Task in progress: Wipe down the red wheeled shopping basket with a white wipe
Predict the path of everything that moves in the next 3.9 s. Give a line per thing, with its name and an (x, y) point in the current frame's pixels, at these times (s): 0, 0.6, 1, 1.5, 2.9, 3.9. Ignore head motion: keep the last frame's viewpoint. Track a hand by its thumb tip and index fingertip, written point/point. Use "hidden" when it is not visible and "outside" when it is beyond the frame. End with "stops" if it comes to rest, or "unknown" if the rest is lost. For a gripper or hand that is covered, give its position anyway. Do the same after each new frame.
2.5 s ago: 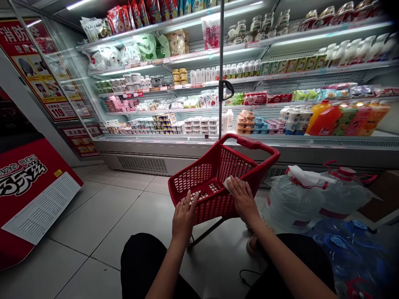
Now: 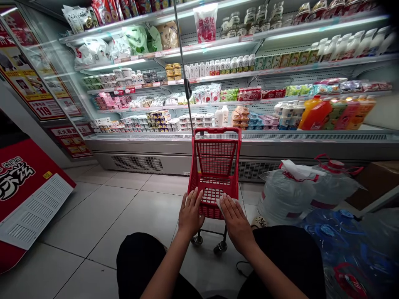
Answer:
red wheeled shopping basket: (214, 176) (212, 173) (207, 174) (205, 176) (203, 178) (202, 180)
white wipe: (223, 201) (223, 199) (224, 202) (227, 199) (242, 193) (226, 186)
left hand: (202, 210)/(203, 190) (211, 219)/(214, 198) (216, 227)/(219, 202) (207, 208)/(213, 190) (205, 201)/(213, 181) (207, 200)/(214, 180)
right hand: (229, 217)/(219, 200) (230, 211)/(222, 196) (219, 214)/(212, 199) (231, 210)/(228, 194) (245, 203)/(243, 188) (224, 195)/(220, 181)

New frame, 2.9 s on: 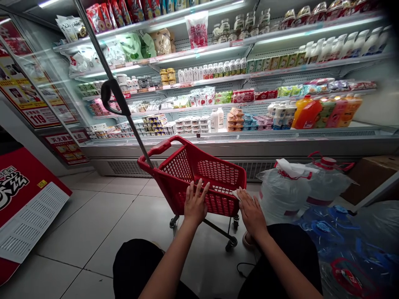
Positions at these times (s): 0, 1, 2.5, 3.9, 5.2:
white wipe: (238, 194) (221, 188) (227, 188) (223, 188) (231, 187)
right hand: (241, 204)/(238, 189) (220, 197)/(215, 183) (226, 196)/(223, 182) (224, 198)/(219, 184) (239, 196)/(231, 183)

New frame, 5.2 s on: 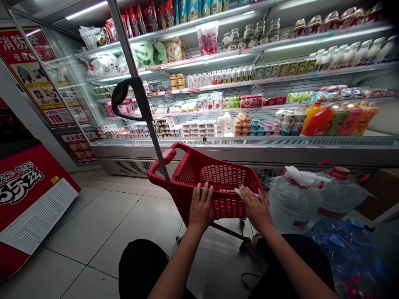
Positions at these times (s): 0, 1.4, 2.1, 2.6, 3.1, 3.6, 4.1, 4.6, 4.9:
red wheeled shopping basket: (207, 185) (197, 186) stops
white wipe: (239, 192) (245, 177) (218, 209) (238, 189) (214, 211) (233, 199) (220, 212) (237, 196) (231, 203)
left hand: (208, 207)/(213, 187) (203, 217)/(207, 203) (213, 218)/(207, 198) (212, 220)/(208, 201) (209, 219)/(206, 195) (220, 219)/(206, 193) (215, 221)/(206, 196) (218, 220)/(205, 194) (215, 216)/(201, 191)
right hand: (247, 202)/(239, 187) (253, 190)/(245, 175) (226, 224)/(212, 211) (249, 198)/(240, 185) (224, 227)/(212, 212) (242, 212)/(232, 197) (233, 226)/(216, 217) (243, 203)/(232, 195) (232, 215)/(220, 207)

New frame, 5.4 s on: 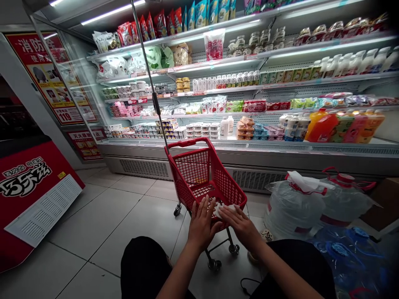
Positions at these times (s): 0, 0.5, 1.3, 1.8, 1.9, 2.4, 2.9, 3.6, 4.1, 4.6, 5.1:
red wheeled shopping basket: (204, 184) (202, 184) (198, 189) (197, 190) (197, 190) (200, 189) (199, 187) (201, 187) (205, 187) (208, 186) (210, 187)
white wipe: (221, 210) (227, 206) (216, 200) (213, 207) (210, 213) (209, 204) (207, 203) (216, 190) (216, 193) (211, 194) (227, 184)
left hand: (220, 222)/(215, 201) (204, 214)/(201, 196) (205, 224)/(204, 206) (194, 220)/(195, 204) (191, 217)/(191, 201) (211, 226)/(202, 204) (197, 217)/(195, 201) (190, 218)/(187, 201) (194, 220)/(196, 202) (198, 214)/(196, 196) (195, 214)/(200, 198)
right hand: (234, 221)/(219, 212) (237, 216)/(224, 205) (227, 203)/(213, 198) (216, 216)/(208, 216) (212, 222)/(203, 220) (217, 205)/(205, 201) (215, 209)/(203, 200) (221, 194)/(212, 186) (223, 198)/(212, 189) (219, 202)/(209, 191) (238, 187)/(225, 179)

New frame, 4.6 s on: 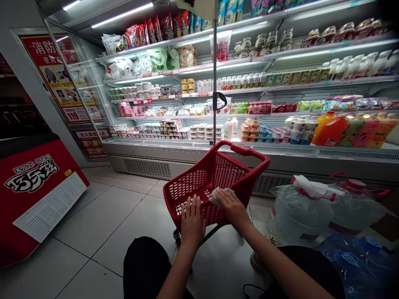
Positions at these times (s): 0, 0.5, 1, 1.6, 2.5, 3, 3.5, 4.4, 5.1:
white wipe: (216, 196) (233, 186) (220, 197) (233, 188) (231, 192) (250, 178) (244, 185) (249, 181) (253, 168)
left hand: (203, 216)/(201, 198) (200, 216)/(205, 199) (209, 212)/(212, 195) (211, 210)/(213, 192) (214, 214)/(216, 195) (214, 216)/(218, 196) (214, 216)/(218, 197) (215, 217)/(220, 197) (215, 214)/(216, 195)
right hand: (225, 204)/(215, 193) (244, 190)/(231, 182) (229, 204)/(216, 193) (243, 196)/(231, 183) (241, 200)/(228, 189) (263, 186)/(250, 174) (256, 193)/(241, 180) (260, 187)/(247, 174) (258, 176)/(253, 161)

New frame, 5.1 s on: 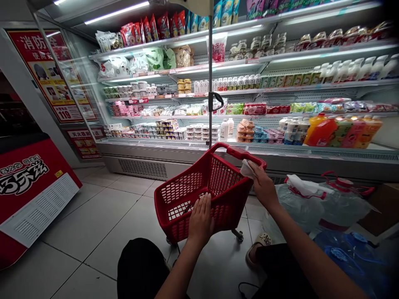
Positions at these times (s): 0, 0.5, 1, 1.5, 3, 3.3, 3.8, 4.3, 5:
red wheeled shopping basket: (206, 194) (208, 192) (210, 190) (213, 189) (213, 187) (214, 188) (214, 187) (214, 185) (221, 183)
white wipe: (247, 169) (223, 196) (212, 197) (228, 188) (214, 203) (227, 187) (205, 206) (220, 191) (226, 199)
left hand: (210, 215)/(211, 195) (209, 215)/(211, 195) (199, 218)/(204, 199) (205, 219)/(208, 198) (206, 219)/(208, 198) (194, 223)/(201, 206) (192, 219)/(198, 202) (192, 220)/(201, 206) (208, 218)/(204, 198)
right hand: (253, 176)/(247, 162) (218, 207)/(208, 195) (220, 207)/(209, 196) (236, 196)/(226, 185) (219, 215)/(206, 203) (237, 200)/(224, 186) (215, 219)/(200, 208) (228, 205)/(217, 190) (239, 212)/(224, 197)

